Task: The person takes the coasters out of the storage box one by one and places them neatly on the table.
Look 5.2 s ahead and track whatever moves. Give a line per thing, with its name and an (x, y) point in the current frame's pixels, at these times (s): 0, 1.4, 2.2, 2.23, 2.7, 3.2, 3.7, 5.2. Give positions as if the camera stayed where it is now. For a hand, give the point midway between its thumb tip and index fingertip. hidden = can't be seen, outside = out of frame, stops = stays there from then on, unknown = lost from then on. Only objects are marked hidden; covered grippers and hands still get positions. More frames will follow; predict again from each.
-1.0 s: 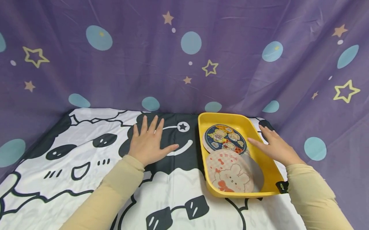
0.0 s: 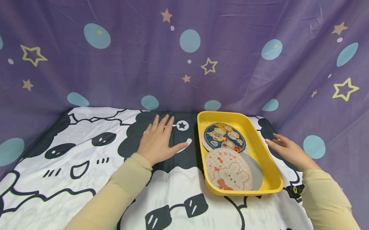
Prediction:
left hand: (175, 130) (192, 136) (206, 140) (206, 140) (213, 141) (220, 139) (224, 132) (228, 125)
right hand: (266, 137) (258, 144) stops

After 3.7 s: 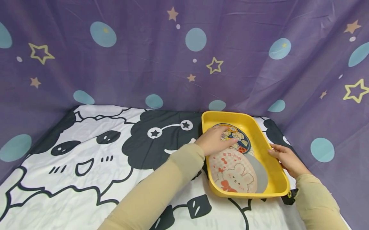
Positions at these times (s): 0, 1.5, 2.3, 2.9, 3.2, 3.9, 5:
left hand: (229, 133) (233, 126) (235, 136) (234, 150) (231, 152) stops

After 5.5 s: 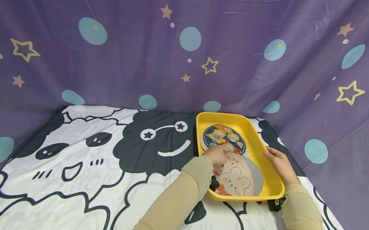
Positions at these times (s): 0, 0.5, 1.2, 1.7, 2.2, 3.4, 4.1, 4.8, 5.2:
pink round bunny coaster: (231, 174) (232, 174) (236, 173) (240, 168) (241, 155) (200, 137) (185, 138) (173, 136) (173, 137)
left hand: (224, 154) (225, 153) (229, 154) (233, 147) (228, 133) (182, 124) (165, 128) (153, 129) (154, 131)

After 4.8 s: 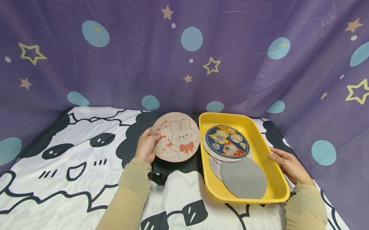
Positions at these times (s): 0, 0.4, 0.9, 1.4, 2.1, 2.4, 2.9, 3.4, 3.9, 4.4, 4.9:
left hand: (156, 130) (157, 132) (157, 133) (156, 133) (156, 134) (156, 133) (154, 136) (152, 138) (149, 138) (148, 136) (147, 133)

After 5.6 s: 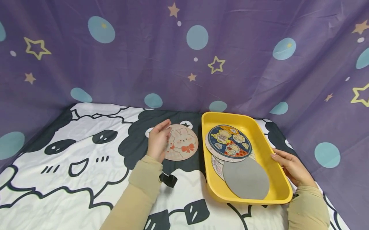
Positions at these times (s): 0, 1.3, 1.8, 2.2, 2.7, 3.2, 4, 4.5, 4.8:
left hand: (165, 123) (207, 118) (214, 120) (215, 125) (215, 133) (214, 134) (219, 135) stops

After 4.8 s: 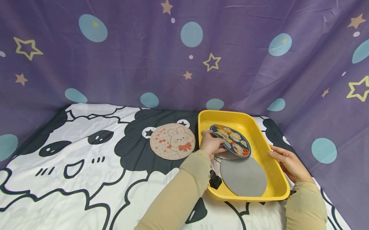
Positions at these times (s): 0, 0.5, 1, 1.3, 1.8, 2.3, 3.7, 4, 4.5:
dark blue cartoon coaster: (231, 141) (233, 142) (234, 141) (233, 138) (232, 137) (234, 142) (235, 130) (234, 126) (226, 124)
left hand: (216, 136) (221, 140) (220, 137) (220, 135) (218, 133) (221, 137) (217, 128) (214, 124) (205, 124)

